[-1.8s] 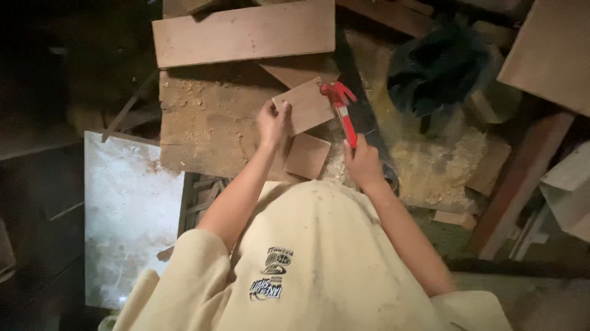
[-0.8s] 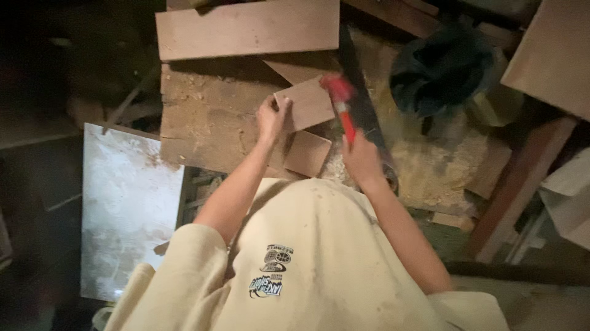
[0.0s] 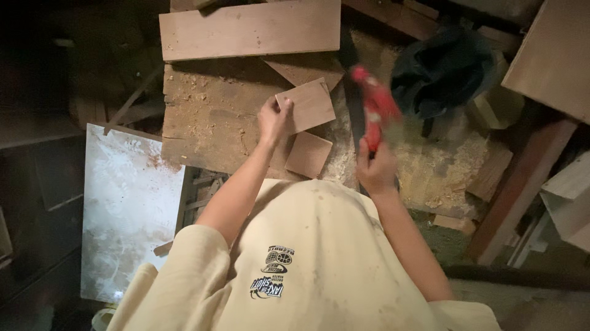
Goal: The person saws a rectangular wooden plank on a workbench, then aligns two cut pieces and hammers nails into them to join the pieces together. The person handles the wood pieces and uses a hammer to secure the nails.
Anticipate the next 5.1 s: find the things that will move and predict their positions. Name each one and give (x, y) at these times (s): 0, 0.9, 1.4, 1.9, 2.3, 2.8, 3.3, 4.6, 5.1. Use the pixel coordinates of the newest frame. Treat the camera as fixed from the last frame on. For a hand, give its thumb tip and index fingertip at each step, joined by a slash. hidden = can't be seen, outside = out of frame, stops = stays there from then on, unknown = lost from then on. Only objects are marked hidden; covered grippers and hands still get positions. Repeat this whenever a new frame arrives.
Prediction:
red claw hammer: (373, 112) (356, 106) (335, 114) (370, 107) (355, 101) (335, 100) (346, 108) (360, 124) (360, 124)
small wood piece with a nail: (307, 105) (306, 104) (305, 107) (305, 102) (300, 107) (293, 106) (295, 99) (339, 134) (341, 147)
small plain square wood piece: (309, 154) (309, 154) (309, 154) (309, 154) (309, 154) (309, 154) (309, 154) (313, 150) (316, 142)
left hand: (289, 101)/(283, 98) (290, 99)/(281, 96) (290, 99)/(282, 95) (288, 97)/(283, 94) (281, 101)/(278, 96) (276, 97)/(272, 95) (278, 94)/(274, 91) (300, 150)/(315, 118) (306, 166)/(306, 110)
right hand: (364, 143)/(370, 140) (356, 136)/(363, 137) (343, 135)/(354, 134) (362, 134)/(366, 137) (353, 127)/(357, 130) (338, 126)/(349, 126) (347, 130)/(355, 129) (354, 147)/(362, 133) (354, 148)/(350, 133)

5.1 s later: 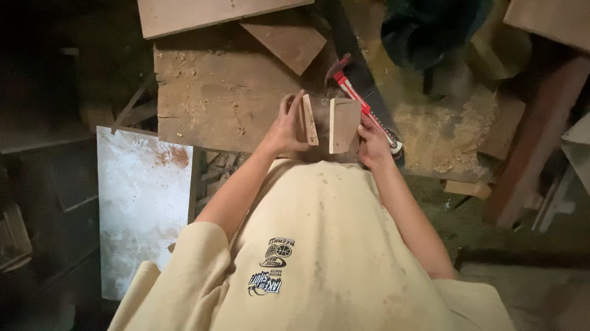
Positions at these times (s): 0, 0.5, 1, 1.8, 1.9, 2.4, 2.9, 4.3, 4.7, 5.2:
small wood piece with a nail: (345, 126) (332, 127) (335, 128) (332, 132) (334, 132) (342, 122) (338, 120) (331, 119) stops
left hand: (308, 149)/(303, 90) (306, 150)/(296, 94) (279, 133)/(292, 94) (304, 115)/(300, 93) (307, 115)/(303, 94) (312, 116)/(311, 94) (309, 112)/(307, 91) (307, 110)/(306, 92) (315, 125)/(305, 93) (315, 124)/(306, 92)
right hand: (358, 125)/(353, 111) (348, 125)/(343, 113) (351, 128)/(347, 118) (343, 129)/(333, 121) (343, 128)/(332, 120) (342, 123)/(334, 130) (349, 118)/(341, 111) (345, 113)/(352, 98) (346, 111)/(354, 91) (347, 114)/(358, 98)

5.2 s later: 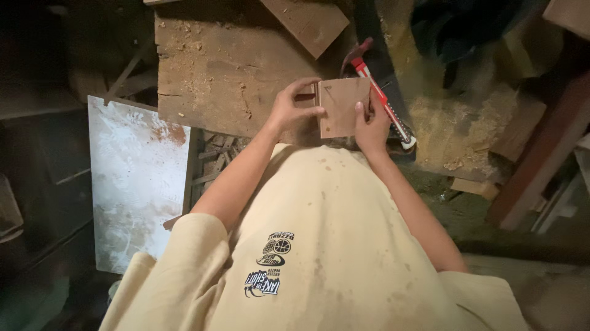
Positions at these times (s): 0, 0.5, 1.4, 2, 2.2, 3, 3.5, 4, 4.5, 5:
left hand: (324, 113)/(317, 78) (320, 111)/(320, 76) (319, 140)/(319, 77) (314, 138)/(319, 74) (314, 137)/(318, 74) (338, 101)/(319, 61) (325, 133)/(322, 66) (319, 138)/(323, 71) (319, 138)/(324, 72) (324, 141)/(320, 70)

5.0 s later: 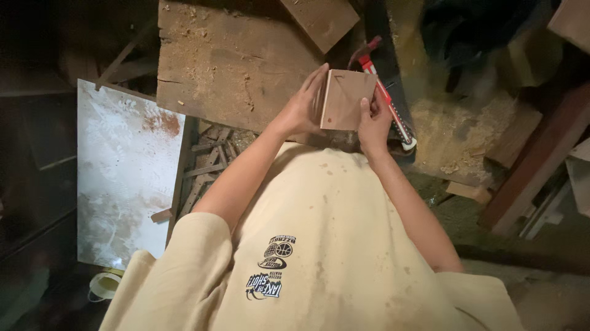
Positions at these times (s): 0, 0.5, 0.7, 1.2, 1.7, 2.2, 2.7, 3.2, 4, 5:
red claw hammer: (379, 83) (379, 83) (379, 83) (379, 83) (379, 83) (377, 87) (394, 77) (365, 99) (377, 102) (374, 87)
small wood piece with a nail: (348, 100) (347, 99) (347, 99) (343, 100) (343, 100) (342, 101) (341, 102) (338, 103) stops
small plain square wood piece: (322, 99) (316, 99) (317, 99) (313, 99) hidden hidden hidden hidden hidden (311, 106)
left hand: (325, 138)/(325, 66) (324, 136)/(319, 132) (322, 136)/(317, 131) (330, 139)/(309, 72) (325, 134)/(327, 66) stops
right hand: (362, 99)/(371, 82) (361, 97)/(371, 79) (360, 96)/(371, 77) (359, 97)/(370, 80) (358, 100)/(368, 82) (378, 115)/(395, 103) (397, 108)/(407, 102) (376, 135)/(379, 124) (384, 136)/(388, 123) (356, 127)/(369, 114)

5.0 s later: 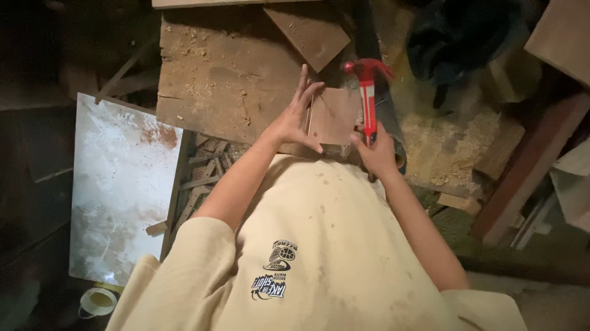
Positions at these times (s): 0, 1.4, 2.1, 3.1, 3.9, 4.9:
red claw hammer: (368, 99) (374, 95) (356, 78) (365, 94) (339, 71) (335, 75)
small wood piece with a nail: (333, 117) (315, 126) (311, 123) (310, 120) (310, 125) (310, 127)
small plain square wood piece: (308, 118) (317, 100) (310, 98) stops
left hand: (322, 152)/(321, 81) (303, 109)/(296, 104) (289, 104)/(277, 103) (288, 99)/(290, 104) (290, 102)/(293, 105) (290, 103)/(291, 109)
right hand: (351, 137)/(364, 125) (350, 135)/(365, 125) (345, 124)/(355, 106) (357, 134)/(364, 119) (330, 112)/(335, 98) (331, 112)/(333, 99)

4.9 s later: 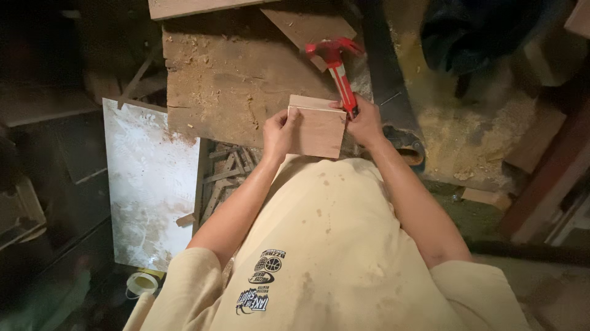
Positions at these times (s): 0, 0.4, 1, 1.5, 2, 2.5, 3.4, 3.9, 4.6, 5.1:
red claw hammer: (340, 77) (340, 77) (369, 92) (376, 129) (381, 133) (414, 148) (374, 132) (372, 120) (387, 113) (400, 122)
small wood piece with a nail: (317, 131) (317, 132) (315, 132) (315, 129) (313, 126) (315, 124) (313, 122) (308, 111) stops
left hand: (296, 109)/(298, 114) (297, 110)/(298, 117) (297, 107)/(296, 113) (295, 103)/(295, 108) (298, 101)/(294, 116) (298, 101)/(293, 115) (291, 98)/(294, 103) (288, 94)/(293, 95) stops
right hand: (338, 116)/(340, 102) (340, 114)/(342, 103) (371, 128)/(381, 114) (386, 159)/(394, 151) (393, 165)/(397, 154) (402, 166)/(400, 158) (382, 160)/(390, 153) (377, 152)/(385, 146) (386, 150)/(395, 141) (393, 159)/(399, 153)

